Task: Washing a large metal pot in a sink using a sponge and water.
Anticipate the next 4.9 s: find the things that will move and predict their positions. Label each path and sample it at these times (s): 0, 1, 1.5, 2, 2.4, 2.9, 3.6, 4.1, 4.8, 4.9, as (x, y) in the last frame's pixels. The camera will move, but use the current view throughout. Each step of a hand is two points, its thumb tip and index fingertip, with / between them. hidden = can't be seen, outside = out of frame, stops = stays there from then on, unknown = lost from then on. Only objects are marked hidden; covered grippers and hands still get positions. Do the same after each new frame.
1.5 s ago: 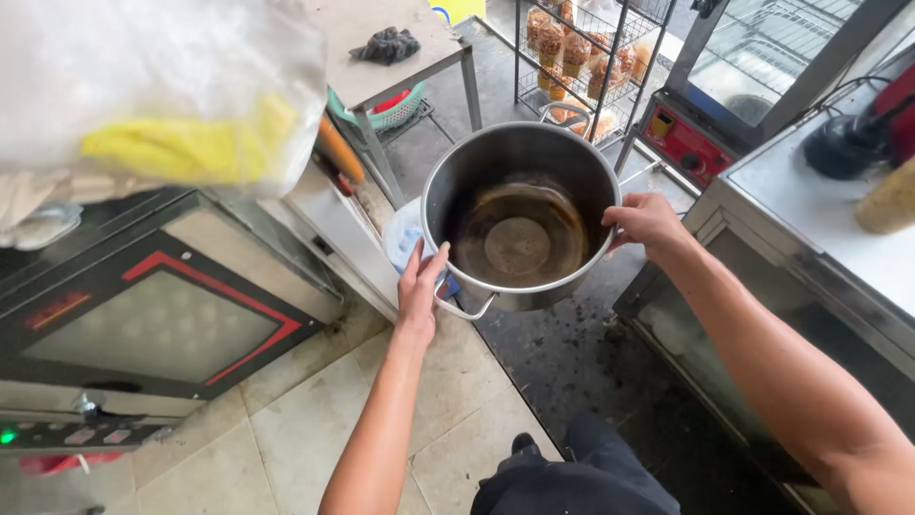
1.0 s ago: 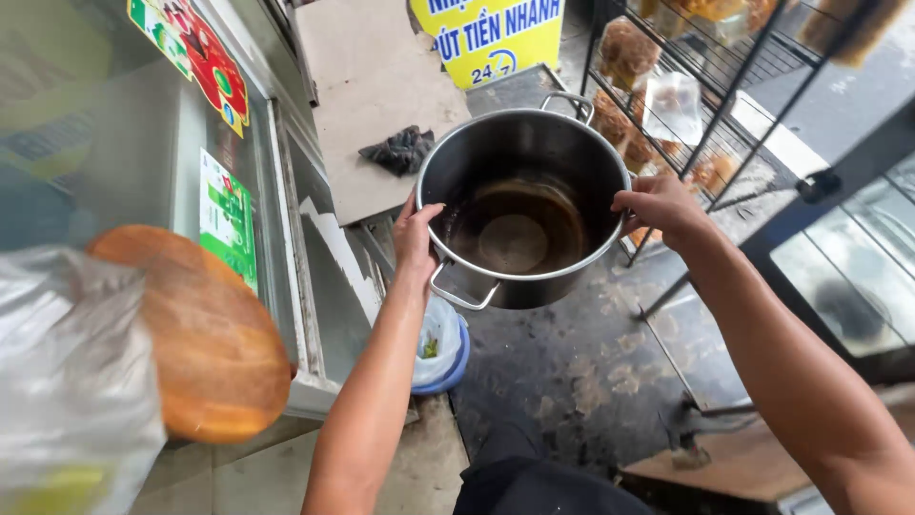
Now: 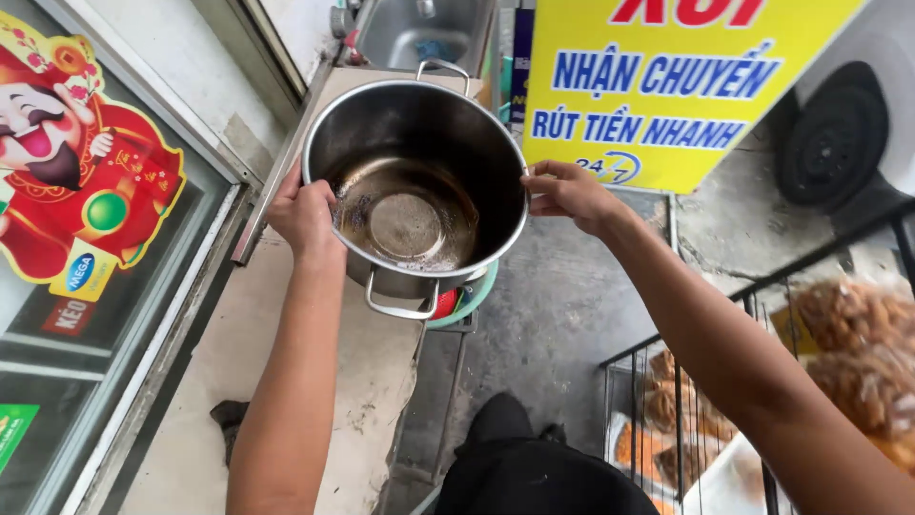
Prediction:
large steel pot: (413, 186) (375, 44) outside (410, 1) (412, 1) outside outside outside outside outside
flexible chrome faucet sprayer: (425, 7) outside outside outside outside outside outside outside (434, 1) (437, 2)
left hand: (329, 194)/(310, 145) (331, 51)/(291, 28) outside (376, 31)/(339, 26) (377, 29)/(341, 26) outside outside (385, 8)/(353, 0) outside outside
right hand: (526, 179)/(523, 181) (424, 6)/outside outside/(405, 11) outside outside outside outside outside (436, 5)/(427, 8) (440, 3)/(433, 5)

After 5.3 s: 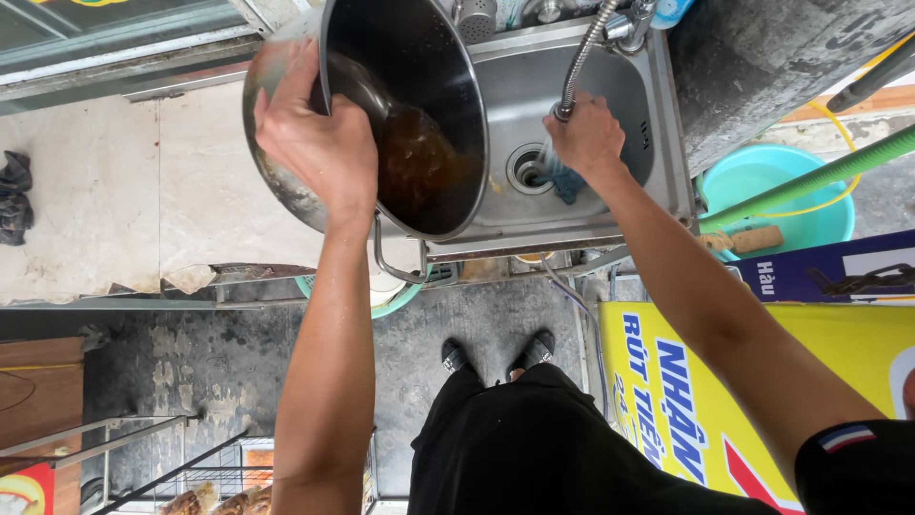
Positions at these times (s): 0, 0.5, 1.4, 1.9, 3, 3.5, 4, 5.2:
large steel pot: (379, 114) (353, 123) (381, 111) (370, 96) (353, 112) (283, 135) (260, 138) (246, 129)
blue cloth: (565, 177) (565, 177) (580, 154) (581, 131) (609, 51) (436, 165) (339, 122) hidden
left hand: (330, 101)/(316, 39) (386, 101)/(373, 45) (447, 109)/(456, 58) (407, 101)/(413, 50) (358, 111)/(363, 61) (235, 141)/(222, 81) (228, 105)/(204, 51) (225, 105)/(193, 50)
right hand: (551, 123)/(573, 110) (451, 216)/(443, 204) (549, 193)/(558, 164) (568, 117)/(578, 128) (605, 45)/(616, 22) (467, 122)/(443, 145) (317, 49)/(277, 37) (345, 191)/(336, 160)

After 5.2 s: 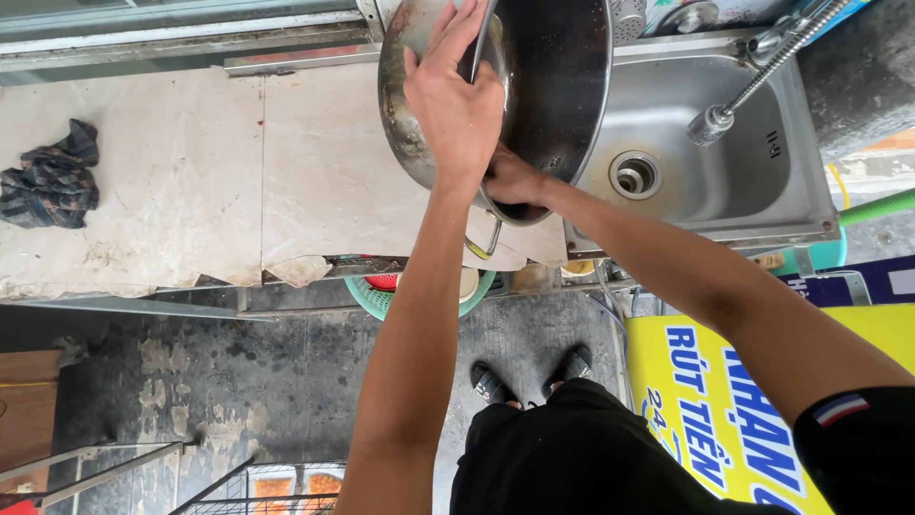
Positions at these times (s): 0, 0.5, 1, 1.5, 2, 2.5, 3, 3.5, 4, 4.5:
large steel pot: (500, 97) (521, 104) (534, 96) (512, 80) (455, 78) (480, 102) (480, 82) (442, 98) (451, 94) (475, 120)
blue cloth: hidden hidden (477, 199) (542, 182) (457, 196) (525, 90) (492, 186) (489, 102) (485, 13) (481, 139)
left hand: (478, 68)/outside (459, 71)/outside (452, 98)/(456, 26) (421, 15)/outside (417, 136)/(376, 63) (422, 50)/outside outside (412, 87)/(413, 11) (433, 5)/outside (428, 70)/(434, 32)
right hand: (477, 186)/(464, 153) (561, 126)/(533, 113) (464, 177)/(451, 181) (546, 231)/(531, 189) (440, 206)/(425, 177) (533, 133)/(513, 112) (492, 225)/(480, 192) (466, 210)/(442, 201) (531, 70)/(498, 44) (498, 156)/(493, 140)

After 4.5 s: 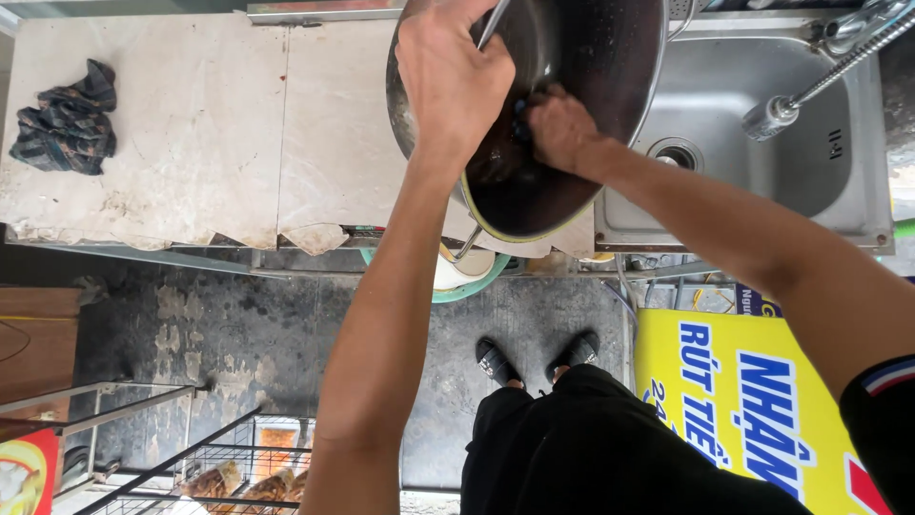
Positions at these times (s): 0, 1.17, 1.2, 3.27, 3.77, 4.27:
large steel pot: (529, 103) (546, 109) (547, 108) (579, 80) (562, 70) (492, 110)
blue cloth: (523, 117) (528, 136) (535, 121) (649, 184) stops
left hand: (482, 40)/outside (495, 38)/outside (493, 40)/outside (494, 10)/outside (455, 30)/outside (434, 181)/(399, 157)

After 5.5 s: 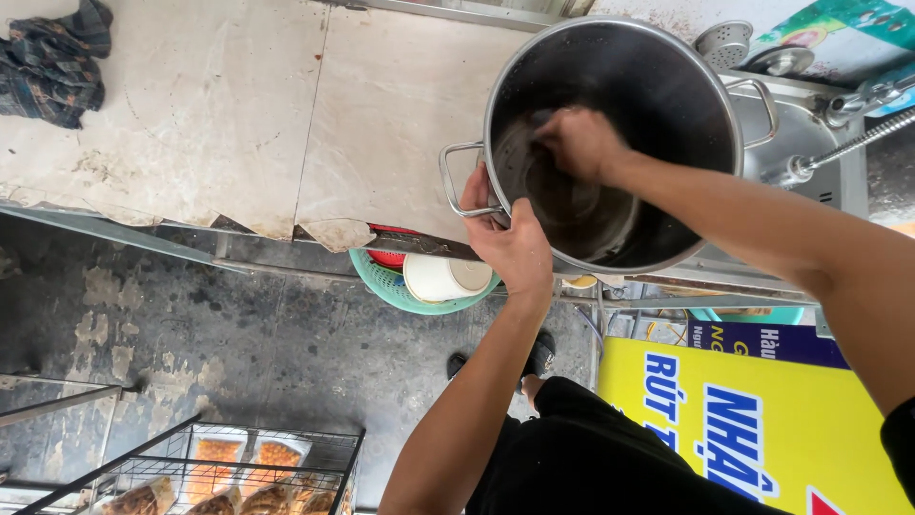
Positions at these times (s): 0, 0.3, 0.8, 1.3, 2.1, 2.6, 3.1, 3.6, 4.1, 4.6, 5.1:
large steel pot: (612, 146) (621, 147) (652, 152) (658, 165) (643, 152) (647, 151) (654, 147) (646, 141) (647, 135) stops
dark scouring pad: (543, 126) (561, 126) (605, 114) (582, 123) (517, 147) (532, 116) (538, 117) (519, 136) (520, 134) (535, 134) (542, 134)
left hand: (522, 201)/(483, 168) (534, 210)/(482, 181) (546, 120)/(544, 43) (538, 131)/(552, 94) (523, 122)/(527, 89) (524, 121)/(528, 92) (527, 119)/(530, 90) (523, 114)/(527, 86) (518, 113)/(520, 84) (514, 111)/(512, 80) (517, 106)/(515, 74)
right hand: (556, 149)/(544, 139) (565, 149)/(558, 131) (600, 133)/(610, 127) (571, 136)/(569, 126) (528, 144)/(526, 135) (531, 131)/(532, 125) (532, 126)/(536, 122) (523, 142)/(518, 133) (528, 141)/(524, 133) (549, 145)/(544, 132) (555, 148)/(552, 135)

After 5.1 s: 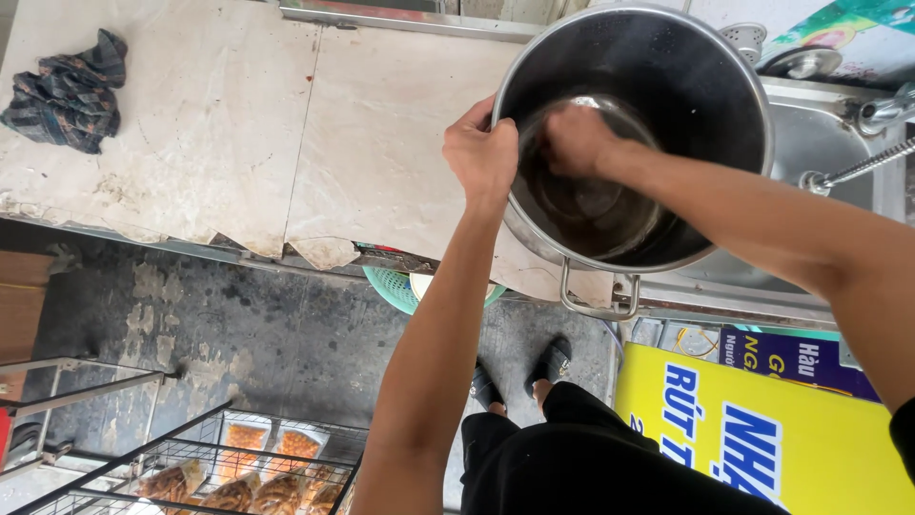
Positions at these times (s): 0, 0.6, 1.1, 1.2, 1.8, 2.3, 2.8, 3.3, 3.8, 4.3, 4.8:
large steel pot: (631, 142) (633, 134) (638, 136) (638, 128) (643, 131) (632, 161) (614, 148) (611, 146) (596, 155) (596, 150) (599, 146)
dark scouring pad: (543, 143) (525, 183) hidden hidden hidden (538, 223) (531, 151) (500, 150) (493, 220) (495, 220) (490, 204)
left hand: (499, 122)/(499, 90) (502, 121)/(500, 87) (509, 126)/(504, 99) (508, 125)/(503, 98) (515, 128)/(511, 101) (532, 217)/(453, 192) (489, 127)/(494, 79) (485, 149)/(486, 107) (476, 139)/(479, 95) (470, 135)/(469, 94) (471, 131)/(470, 96)
right hand: (557, 157)/(553, 143) (532, 192)/(523, 188) (639, 196)/(635, 192) (620, 230)/(613, 223) (649, 156)/(652, 156) (542, 242)/(529, 239) (537, 157)/(536, 141) (511, 159)/(508, 150) (501, 227)/(489, 222) (505, 229)/(493, 225) (499, 216)/(491, 209)

